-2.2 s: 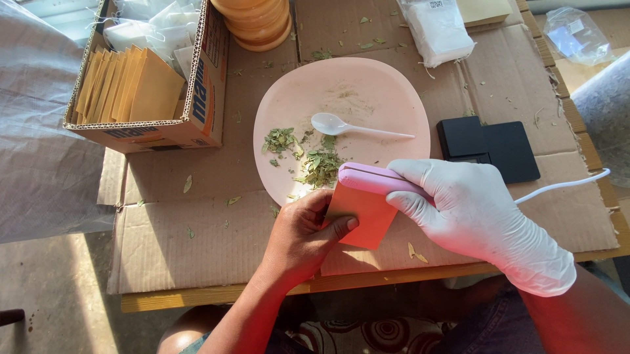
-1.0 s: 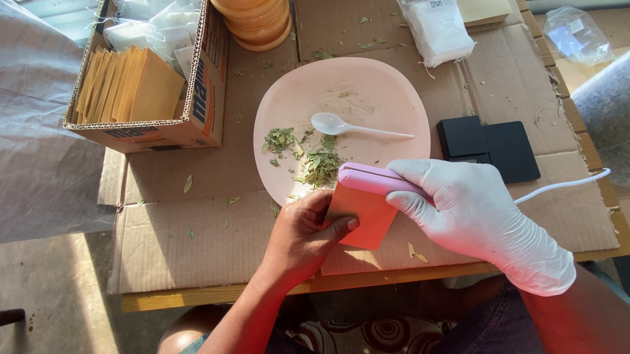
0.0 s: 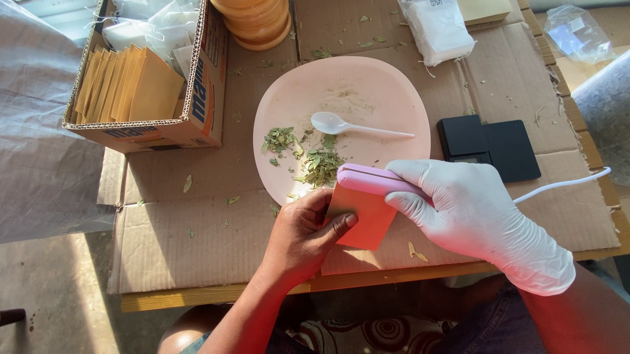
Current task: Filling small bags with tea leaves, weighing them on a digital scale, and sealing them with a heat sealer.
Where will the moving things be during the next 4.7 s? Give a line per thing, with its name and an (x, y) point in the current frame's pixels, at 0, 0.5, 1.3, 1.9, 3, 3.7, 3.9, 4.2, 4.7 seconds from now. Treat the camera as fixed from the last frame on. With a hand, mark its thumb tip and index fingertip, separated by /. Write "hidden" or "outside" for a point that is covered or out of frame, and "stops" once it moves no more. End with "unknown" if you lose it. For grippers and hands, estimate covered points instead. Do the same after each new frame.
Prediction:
pink heat sealer: (396, 184) (396, 184) (489, 109) (521, 103) stops
brown paper sachet: (360, 211) (360, 212) (360, 205) (349, 200) (338, 190) (366, 194) (369, 194) (355, 180) (146, 69)
left hand: (353, 216)/(349, 217) (354, 217)/(349, 218) (347, 212)/(348, 197) (335, 206)/(339, 190) (327, 195)/(322, 179) (330, 182)/(331, 163) (335, 185)/(339, 172) (324, 180)/(320, 175) (117, 100)/(101, 98)
right hand: (389, 196)/(392, 183) (390, 197)/(390, 181) (468, 126)/(465, 95) (491, 93)/(540, 123) (366, 201)/(356, 184) (390, 174)/(379, 162) (391, 169)/(381, 157) (391, 166)/(380, 139) (382, 161)/(372, 136)

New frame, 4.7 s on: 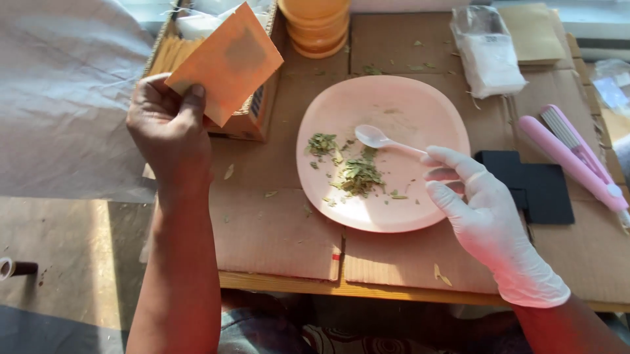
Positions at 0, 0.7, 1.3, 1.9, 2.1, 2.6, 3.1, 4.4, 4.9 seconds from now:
brown paper sachet: (226, 63) (192, 60) (214, 63) (226, 74) (228, 74) (233, 87) stops
left hand: (195, 88)/(183, 84) (170, 75)/(160, 58) (193, 81)/(193, 67) (202, 85)/(200, 82) (207, 84)/(203, 82) (209, 86)/(199, 84) (206, 80)/(205, 74) (251, 32)/(259, 33) unknown
right hand: (431, 183)/(424, 157) (411, 193)/(402, 171) (415, 201)/(406, 174) (417, 200)/(408, 173) (417, 200)/(408, 173) (418, 198)/(409, 173) (418, 198)/(409, 171) (427, 194)/(421, 167) (426, 193)/(419, 167)

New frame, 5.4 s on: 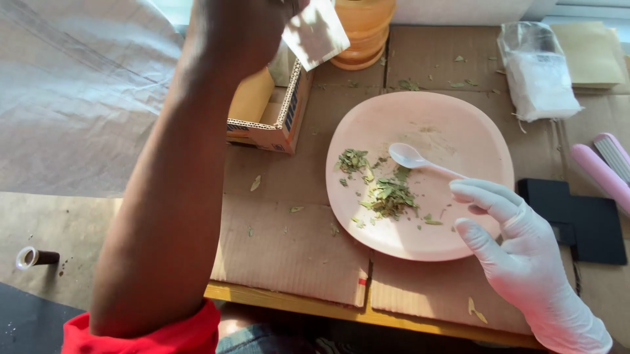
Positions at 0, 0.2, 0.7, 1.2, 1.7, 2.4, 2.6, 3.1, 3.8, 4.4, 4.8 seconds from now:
white filled tea bag: hidden (370, 134) (470, 242) (464, 229) (452, 238) (452, 236) (451, 236) (453, 236) (444, 231) stops
right hand: (460, 222)/(455, 189) (460, 227)/(456, 192) (487, 236)/(480, 218) (481, 235)/(469, 225) (474, 236)/(467, 225) (472, 238)/(461, 232) (469, 239)/(460, 227) (472, 238)/(462, 230) (578, 228)/(561, 210) (617, 241)/(580, 233) (611, 241)/(578, 236)

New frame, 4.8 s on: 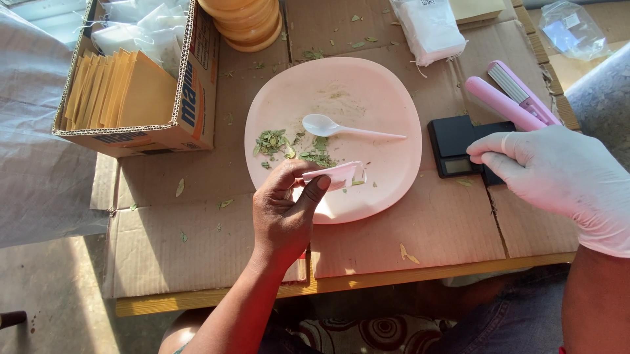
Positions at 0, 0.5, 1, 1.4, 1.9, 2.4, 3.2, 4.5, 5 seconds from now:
white filled tea bag: (337, 177) (342, 181) (353, 183) (356, 186) (360, 191) (394, 165) (462, 114) (457, 120) (453, 121)
left hand: (325, 177)/(325, 177) (334, 180)/(333, 178) (349, 186)/(350, 181) (349, 185)/(348, 186) (365, 205)/(358, 189) (357, 204)/(352, 181) (343, 190)/(342, 180) (342, 192)/(342, 183) (338, 189)/(337, 180)
right hand: (490, 151)/(471, 156) (451, 146)/(436, 129) (374, 179)/(364, 175) (378, 180)/(368, 171) (383, 177)/(373, 170) (422, 147)/(415, 140) (492, 99)/(480, 98) (474, 101)/(463, 93) (506, 90)/(490, 80)

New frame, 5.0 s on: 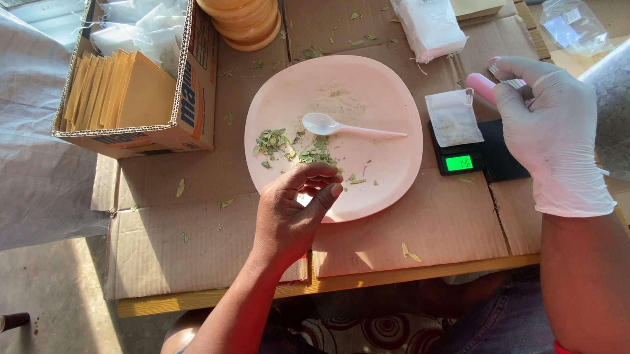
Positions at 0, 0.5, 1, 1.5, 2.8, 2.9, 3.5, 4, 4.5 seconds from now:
right hand: (507, 86)/(491, 75) (512, 79)/(501, 63) (510, 78)/(497, 65) (510, 79)/(496, 66) (503, 78)/(493, 66) (504, 78)/(493, 67) (505, 82)/(492, 68) (462, 100)/(460, 86) (463, 99)/(455, 95)

